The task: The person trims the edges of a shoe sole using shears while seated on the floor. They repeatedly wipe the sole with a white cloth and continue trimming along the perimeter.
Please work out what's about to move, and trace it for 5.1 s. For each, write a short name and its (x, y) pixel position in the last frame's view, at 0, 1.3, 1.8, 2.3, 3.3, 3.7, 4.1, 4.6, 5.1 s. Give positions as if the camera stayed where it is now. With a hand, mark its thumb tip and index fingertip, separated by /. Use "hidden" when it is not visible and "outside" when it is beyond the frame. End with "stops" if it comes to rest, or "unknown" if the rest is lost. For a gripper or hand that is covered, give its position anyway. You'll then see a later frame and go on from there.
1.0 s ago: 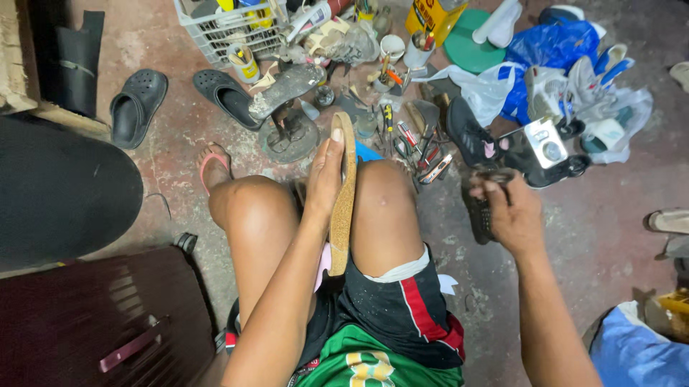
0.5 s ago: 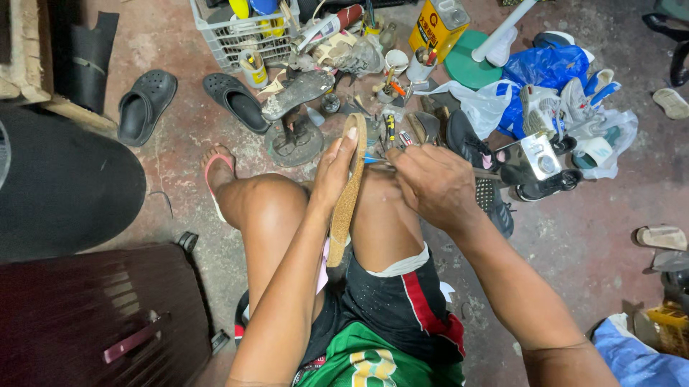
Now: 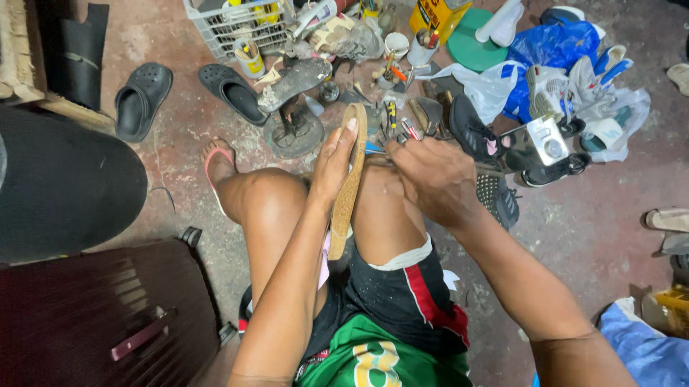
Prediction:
tan cork shoe sole: (349, 183) (349, 183) (348, 183) (348, 177) (346, 173) (343, 172) stops
metal shears: (395, 157) (398, 156) (398, 163) (377, 179) (364, 184) (363, 187) (362, 199) (362, 207) (366, 205)
left hand: (351, 125)/(362, 141) (353, 127)/(361, 143) (352, 126)/(359, 143) (341, 114)/(359, 129) (334, 115)/(351, 129) (328, 114)/(348, 129) (328, 116)/(348, 133) (326, 116)/(346, 129) (326, 116)/(349, 134)
right hand: (396, 171)/(391, 148) (398, 172)/(396, 145) (397, 175)/(392, 164) (376, 179)/(380, 179) (367, 190)/(367, 186) (366, 191)/(368, 188) (366, 201)/(368, 198) (363, 212)/(357, 202) (371, 212)/(365, 201)

